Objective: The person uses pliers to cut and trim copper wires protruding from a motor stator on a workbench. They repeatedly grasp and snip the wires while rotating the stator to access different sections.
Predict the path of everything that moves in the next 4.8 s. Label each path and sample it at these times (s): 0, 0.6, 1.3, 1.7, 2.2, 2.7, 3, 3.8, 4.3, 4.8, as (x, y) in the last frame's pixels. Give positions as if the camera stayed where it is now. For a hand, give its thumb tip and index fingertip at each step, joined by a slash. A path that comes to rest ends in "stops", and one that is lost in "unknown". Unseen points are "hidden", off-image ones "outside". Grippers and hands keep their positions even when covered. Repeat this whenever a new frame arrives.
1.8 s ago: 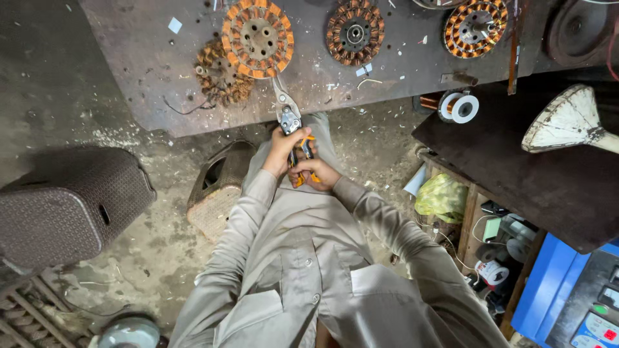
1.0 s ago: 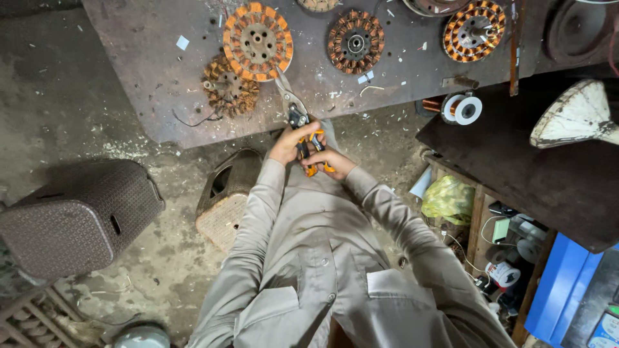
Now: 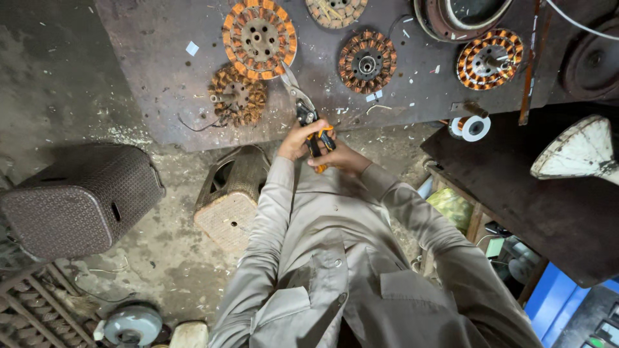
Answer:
orange and black handled snips: (309, 120) (306, 124) (298, 137) (295, 130) (304, 136) (306, 130) (309, 131) (311, 131) (313, 111) (309, 113)
large stator with orange copper coils: (259, 39) (259, 39) (258, 42) (259, 35) (260, 38) (258, 40) (257, 41) (261, 42) (264, 39) (269, 23)
left hand: (323, 122)/(325, 122) (289, 118)/(284, 113) (238, 7)/(231, 20) (235, 2)/(230, 17) (223, 2)/(229, 17) (226, 0)/(228, 12) outside/(226, 9) outside/(230, 12) outside/(233, 9) outside/(231, 4)
right hand: (311, 163)/(310, 153) (313, 163)/(312, 156) (305, 173)/(305, 171) (302, 170)/(300, 172) (316, 176)/(310, 173) (318, 170)/(311, 166) (320, 173)/(311, 165) (320, 171)/(314, 165) (327, 148)/(325, 138) (327, 156)/(309, 150)

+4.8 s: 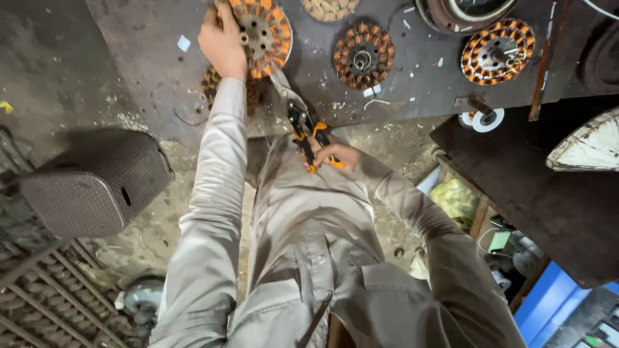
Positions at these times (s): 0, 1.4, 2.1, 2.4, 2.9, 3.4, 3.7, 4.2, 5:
orange and black handled snips: (303, 120) (298, 127) (301, 131) (297, 132) (299, 136) (301, 111) (298, 106) (330, 116) (306, 114)
large stator with orange copper coils: (254, 37) (259, 25) (259, 25) (259, 25) (259, 25) (259, 25) (259, 25) (259, 25) (276, 16)
left hand: (221, 3)/(224, 10) (313, 133)/(318, 141) (310, 136)/(318, 140) (311, 139)/(314, 144) (306, 144)/(315, 147) (308, 118)/(318, 124) (311, 114)/(314, 120) (337, 127)/(330, 112) (269, 52)/(277, 30)
right hand: (320, 164)/(302, 156) (301, 164)/(306, 169) (312, 170)/(309, 172) (309, 175)/(311, 178) (309, 176)/(303, 176) (310, 153)/(305, 156) (302, 148)/(299, 152) (315, 161)/(323, 155) (305, 150)/(310, 147)

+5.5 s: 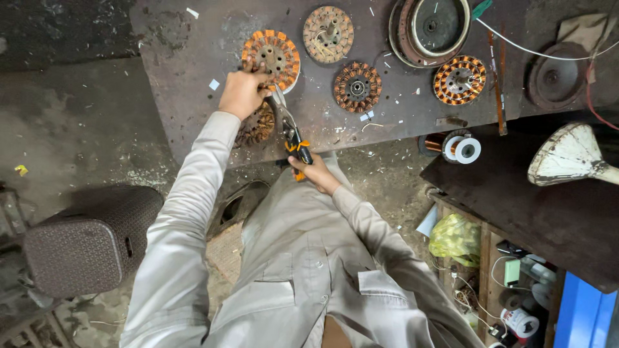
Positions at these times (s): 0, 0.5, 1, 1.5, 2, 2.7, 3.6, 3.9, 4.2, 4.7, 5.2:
orange and black handled snips: (292, 135) (303, 146) (307, 141) (310, 142) (305, 157) (308, 154) (301, 161) (299, 161) (301, 164) (303, 155) (328, 134)
large stator with orange copper coils: (270, 61) (267, 82) (273, 76) (273, 69) (264, 78) (264, 78) (264, 78) (264, 78) (264, 78) (264, 78) (269, 59)
left hand: (271, 91)/(273, 75) (272, 41)/(260, 43) (278, 42)/(268, 49) (263, 42)/(255, 43) (315, 164)/(318, 168) (318, 159)/(319, 167) (314, 165)/(314, 166) (314, 165)/(313, 166) (317, 167)/(318, 169) (311, 162)/(316, 161) (282, 97)/(276, 77)
right hand: (292, 160)/(294, 160) (315, 174)/(317, 173) (321, 162)/(320, 157) (323, 174)/(316, 171) (324, 191)/(319, 192) (325, 186)/(318, 188) (315, 196)/(316, 196) (312, 195)/(309, 193) (314, 196)/(314, 197) (308, 192)/(304, 192) (328, 177)/(324, 166)

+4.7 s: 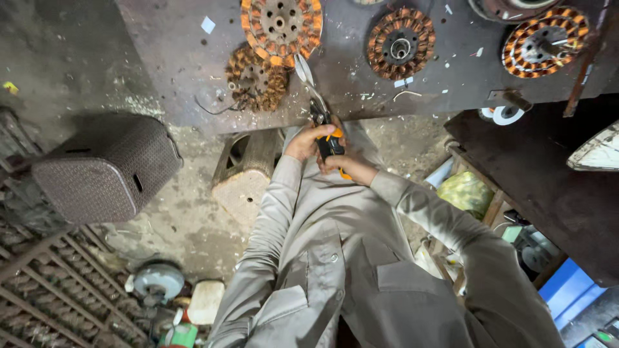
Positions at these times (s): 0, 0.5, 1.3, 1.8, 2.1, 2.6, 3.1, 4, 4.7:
orange and black handled snips: (322, 118) (355, 98) (334, 86) (331, 71) (330, 78) (364, 90) (342, 80) (341, 95) (346, 88)
large stator with orange copper coils: (281, 26) outside outside outside outside outside outside outside outside
left hand: (331, 127)/(336, 124) (303, 50)/(296, 22) (310, 32)/(304, 14) (308, 27)/(307, 14) (309, 30)/(306, 13) (329, 34)/(321, 24) (358, 95)/(355, 92) (306, 35)/(308, 15) (310, 50)/(313, 30)
right hand: (324, 163)/(320, 162) (349, 150)/(345, 134) (338, 136)/(329, 126) (332, 119)/(329, 118) (327, 124)/(330, 125) (351, 128)/(357, 124) (337, 138)/(341, 124) (339, 139)/(348, 133) (343, 124)/(347, 119)

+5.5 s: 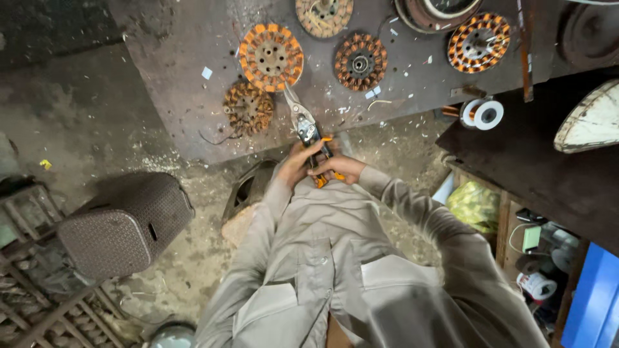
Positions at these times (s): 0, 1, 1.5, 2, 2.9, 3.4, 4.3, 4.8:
orange and black handled snips: (309, 133) (314, 131) (315, 125) (319, 140) (293, 167) (309, 168) (311, 163) (310, 158)
large stator with orange copper coils: (271, 57) (271, 57) (260, 63) (276, 81) (276, 89) (274, 80) (279, 83) (280, 82)
left hand: (317, 141)/(324, 138) (319, 134)/(328, 131) (232, 38)/(228, 37) (257, 40)/(256, 50) (266, 48)/(258, 54) (257, 46)/(253, 53) (267, 47)/(264, 53) (266, 47)/(264, 58)
right hand: (310, 172)/(316, 168) (319, 167)/(318, 153) (329, 153)/(325, 144) (332, 165)/(328, 156) (304, 202)/(287, 194) (309, 200)/(303, 190) (318, 197)/(309, 190) (316, 189)/(306, 182)

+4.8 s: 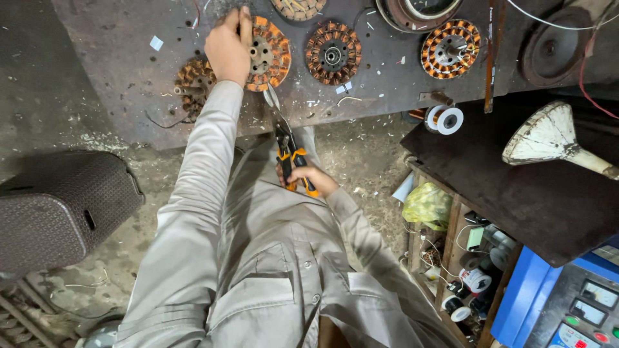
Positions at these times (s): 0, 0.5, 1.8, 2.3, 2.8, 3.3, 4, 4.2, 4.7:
orange and black handled snips: (287, 143) (297, 132) (297, 153) (298, 154) (298, 151) (298, 148) (301, 145) (300, 143) (313, 136)
large stator with orange copper coils: (257, 54) (256, 57) (263, 85) (266, 83) (258, 88) (257, 88) (260, 78) (262, 72) (262, 62)
left hand: (245, 10)/(241, 23) (243, 6)/(240, 20) (253, 30)/(249, 43) (256, 36)/(250, 41) (250, 36)/(245, 44) (245, 45)/(235, 56) (248, 30)/(245, 38) (253, 23)/(250, 33) (245, 26)/(243, 41)
right hand: (292, 177)/(281, 169) (304, 156)/(292, 140) (313, 185)/(298, 177) (307, 187)/(297, 173) (317, 184)/(302, 177) (315, 180)/(299, 167) (312, 175)/(303, 164) (308, 169)/(302, 155) (327, 159)/(344, 149)

